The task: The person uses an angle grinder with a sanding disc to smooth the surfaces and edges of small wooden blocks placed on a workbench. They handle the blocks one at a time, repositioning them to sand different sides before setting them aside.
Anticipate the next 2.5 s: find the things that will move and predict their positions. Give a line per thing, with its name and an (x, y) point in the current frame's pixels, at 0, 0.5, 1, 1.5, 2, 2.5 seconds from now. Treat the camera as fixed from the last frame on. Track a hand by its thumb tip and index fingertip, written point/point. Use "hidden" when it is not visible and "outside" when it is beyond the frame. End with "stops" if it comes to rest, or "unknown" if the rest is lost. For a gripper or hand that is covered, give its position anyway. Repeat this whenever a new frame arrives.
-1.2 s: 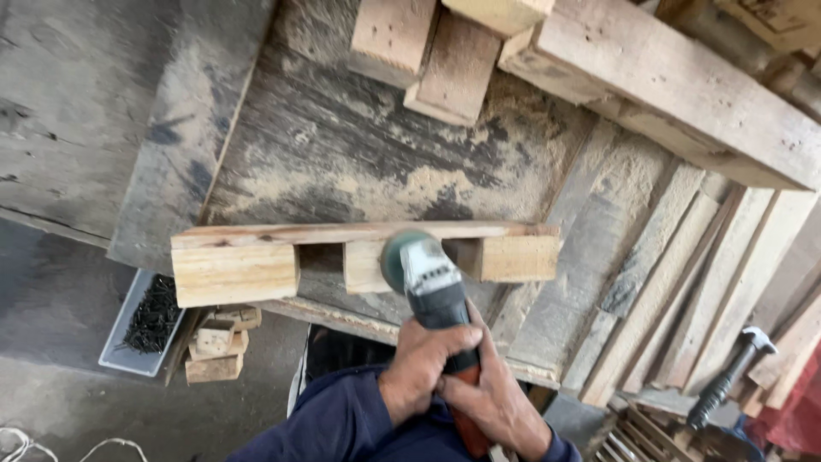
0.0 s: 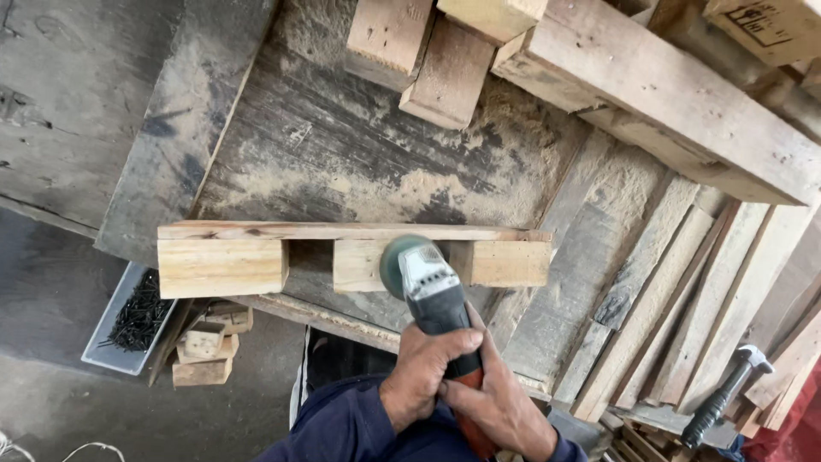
angle grinder with sanding disc: (439, 313) (452, 323) (460, 327) (467, 314) (434, 327) (455, 333)
left hand: (473, 344)/(472, 334) (488, 346)/(487, 338) (496, 347)/(492, 331) (497, 341)/(497, 327) (464, 352)/(463, 337) (488, 361)/(486, 346)
right hand: (445, 388)/(464, 311) (461, 395)/(474, 318) (466, 392)/(481, 317) (469, 381)/(497, 302) (446, 397)/(464, 308) (464, 403)/(489, 321)

